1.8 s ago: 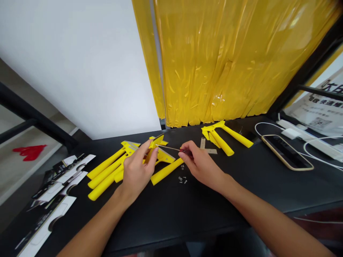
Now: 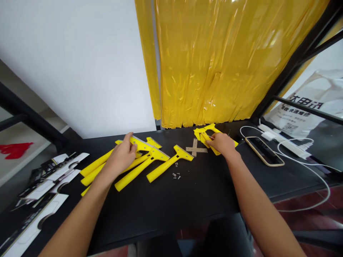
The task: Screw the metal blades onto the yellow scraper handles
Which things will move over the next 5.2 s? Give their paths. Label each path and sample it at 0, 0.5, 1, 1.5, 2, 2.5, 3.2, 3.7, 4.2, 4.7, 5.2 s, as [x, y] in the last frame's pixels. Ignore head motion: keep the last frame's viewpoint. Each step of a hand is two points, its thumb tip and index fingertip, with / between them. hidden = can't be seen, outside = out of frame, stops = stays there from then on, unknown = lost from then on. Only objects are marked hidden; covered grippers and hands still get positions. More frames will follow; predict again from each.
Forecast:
small screwdriver: hidden hidden [180, 148] [194, 147] [199, 144] [196, 147] [196, 149] [194, 147] [190, 133] [176, 144] [177, 154]
yellow scraper with blade: [128, 152] [138, 147] stops
yellow scraper handle: [210, 143] [193, 134] [154, 156] [158, 176] [154, 171] [153, 170] [152, 170] [153, 170] [154, 172] [152, 181] [149, 182]
metal scraper blade: [198, 150] [198, 150] [198, 150] [198, 150] [197, 151] [197, 151] [193, 154] [199, 155] [192, 156] [179, 161] [173, 165]
metal scraper blade: [195, 146] [195, 146] [195, 146] [195, 146] [195, 146] [194, 146] [190, 153] stops
left hand: [136, 144]/[134, 132] [151, 144]/[148, 136] [150, 141]/[154, 149] [170, 161]/[173, 166] [165, 155]/[166, 160] [165, 155]/[164, 160] [166, 156]/[160, 163] [166, 155]/[162, 163] [168, 158]/[166, 165] [171, 164]/[170, 168] [174, 165]/[164, 176]
right hand: [207, 141]/[210, 140] [195, 135]/[189, 140] [177, 150]/[175, 156] [196, 153]/[196, 150] [199, 153]/[203, 151] [198, 153]/[201, 152] [195, 162]/[191, 144] [195, 163]/[192, 147] [182, 142]/[186, 142] [174, 154]/[169, 148] [168, 160]/[166, 157]

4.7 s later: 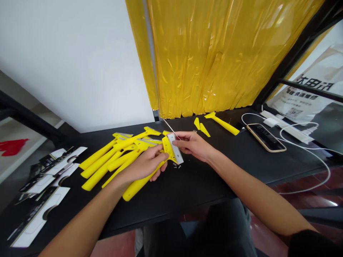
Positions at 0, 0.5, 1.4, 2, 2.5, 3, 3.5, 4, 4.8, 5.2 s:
small screwdriver: [175, 133] [175, 143] [175, 146] [205, 126] [208, 124] [191, 121] [177, 133] [173, 136] [173, 143] [171, 145]
yellow scraper handle: [151, 171] [148, 172] [146, 174] [142, 169] stops
metal scraper blade: [175, 148] [170, 151] [169, 154] [160, 143] [160, 143] [162, 145] [163, 146] [163, 145] [165, 148] [165, 145]
yellow blade clamp plate: [205, 130] [205, 130] [205, 130] [203, 129] [206, 127] [183, 125] [165, 143] [168, 142] [162, 147] [162, 148]
left hand: [170, 154]/[169, 158] [173, 155]/[163, 166] [172, 157]/[158, 173] [165, 145]/[150, 168] [165, 146]/[150, 168] [166, 147]/[155, 167] [167, 148]/[157, 166] [165, 148]/[155, 168] [163, 150]/[156, 165] [167, 154]/[158, 165]
right hand: [172, 144]/[167, 138] [166, 150]/[165, 147] [166, 156]/[169, 154] [200, 129]/[207, 131] [207, 128]/[210, 130] [184, 127]/[183, 127] [171, 142]/[173, 141] [168, 145]/[172, 145] [164, 151]/[169, 150] [163, 153]/[169, 150]

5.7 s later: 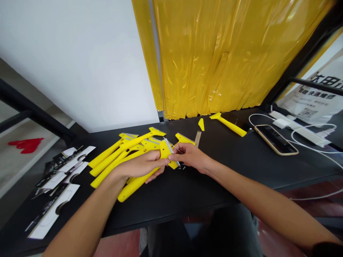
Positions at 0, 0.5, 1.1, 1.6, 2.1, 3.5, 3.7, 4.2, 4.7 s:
small screwdriver: [175, 148] [178, 144] [182, 152] [182, 151] [177, 155] [179, 144] [179, 144] [188, 136] [190, 145]
yellow scraper handle: [147, 173] [147, 172] [147, 163] [146, 162] [150, 167] [151, 169] [151, 171] [158, 155] [147, 152]
metal scraper blade: [172, 151] [173, 149] [163, 137] [163, 136] [167, 139] [172, 145] [173, 146] [179, 138] [164, 134]
yellow blade clamp plate: [168, 153] [169, 150] [160, 140] [159, 139] [163, 141] [168, 147] [169, 148] [175, 140] [161, 137]
left hand: [173, 160]/[163, 171] [173, 157]/[163, 170] [166, 143]/[159, 155] [164, 143]/[160, 153] [170, 146]/[167, 158] [172, 152]/[169, 157] [172, 152]/[169, 157] [171, 154]/[178, 146] [163, 143]/[161, 140]
right hand: [167, 159]/[175, 156] [168, 152]/[173, 152] [183, 156]/[179, 154] [181, 154]/[180, 154] [174, 153]/[170, 154] [170, 153]/[173, 152] [171, 154]/[173, 153] [176, 145]/[178, 146] [185, 151]/[183, 149]

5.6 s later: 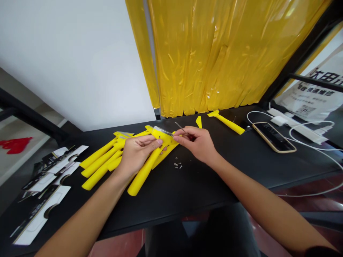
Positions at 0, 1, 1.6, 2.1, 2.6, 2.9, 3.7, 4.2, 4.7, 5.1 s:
small screwdriver: [184, 131] [178, 127] [178, 139] [179, 139] [177, 136] [176, 136] [176, 133] [175, 134] stops
yellow scraper handle: [151, 161] [155, 162] [149, 160] [149, 159] [147, 157] [146, 156] stops
metal scraper blade: [163, 131] [165, 132] [159, 129] [160, 130] [155, 127] [154, 127] [156, 128] stops
yellow blade clamp plate: [162, 136] [164, 136] [157, 133] [158, 134] [154, 132] stops
left hand: [164, 141]/[163, 142] [166, 142]/[165, 141] [159, 138]/[159, 137] [160, 139]/[160, 138] [155, 137]/[155, 140] [154, 137]/[153, 141] [155, 138]/[153, 145] [155, 138]/[152, 145] [155, 138]/[152, 146] [156, 139]/[154, 141]
right hand: [174, 138]/[174, 137] [179, 134]/[172, 131] [177, 142]/[169, 137] [178, 142]/[169, 137] [179, 139]/[174, 131] [179, 139]/[177, 134] [181, 135]/[180, 131] [180, 136]/[181, 137] [179, 137]/[181, 140] [178, 139]/[180, 140]

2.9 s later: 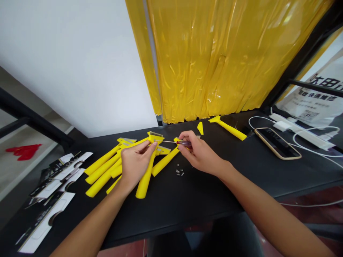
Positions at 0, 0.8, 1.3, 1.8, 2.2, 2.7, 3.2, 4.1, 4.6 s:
left hand: [156, 144]/[155, 147] [157, 146]/[155, 152] [157, 145]/[154, 152] [157, 145]/[154, 153] [158, 146]/[156, 148] [158, 146]/[155, 138] [157, 146]/[155, 141] stops
right hand: [181, 146]/[179, 141] [183, 142]/[182, 138] [182, 143]/[183, 144] [181, 145]/[183, 147] [180, 146]/[182, 147] [179, 148]/[180, 144] [178, 150]/[179, 149] [175, 149]/[178, 156] [176, 145]/[180, 156]

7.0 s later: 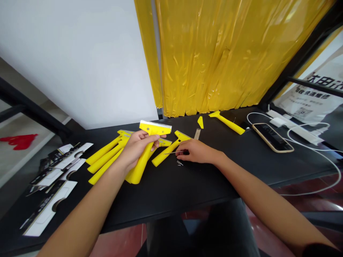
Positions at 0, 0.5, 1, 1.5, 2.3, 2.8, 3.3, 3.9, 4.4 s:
small screwdriver: [177, 153] [182, 152] [180, 153] [195, 128] [185, 144] [185, 145] [186, 134] [185, 155] [183, 154]
yellow scraper handle: [145, 151] [145, 151] [146, 150] [144, 143] [150, 147] [152, 147] [153, 146] [144, 143] [139, 141]
metal scraper blade: [156, 124] [157, 124] [157, 124] [161, 130] [179, 162] [180, 162] [181, 159] [159, 133] [151, 130]
yellow blade clamp plate: [155, 129] [155, 129] [155, 129] [160, 136] hidden hidden hidden hidden hidden
yellow scraper handle: [168, 150] [168, 150] [169, 151] [176, 143] stops
left hand: [161, 136]/[159, 140] [161, 136]/[158, 141] [163, 138]/[159, 141] [165, 143]/[166, 140] [171, 154]/[175, 156] [172, 155]/[176, 157] [169, 154]/[179, 154] [154, 141]/[160, 129] [154, 137]/[153, 133]
right hand: [179, 157]/[177, 158] [181, 158]/[177, 158] [179, 160]/[178, 160] [188, 139]/[188, 138] [182, 149]/[179, 148] [181, 149]/[178, 150] [179, 141]/[179, 143] [184, 167]/[181, 162] [184, 160]/[183, 160]

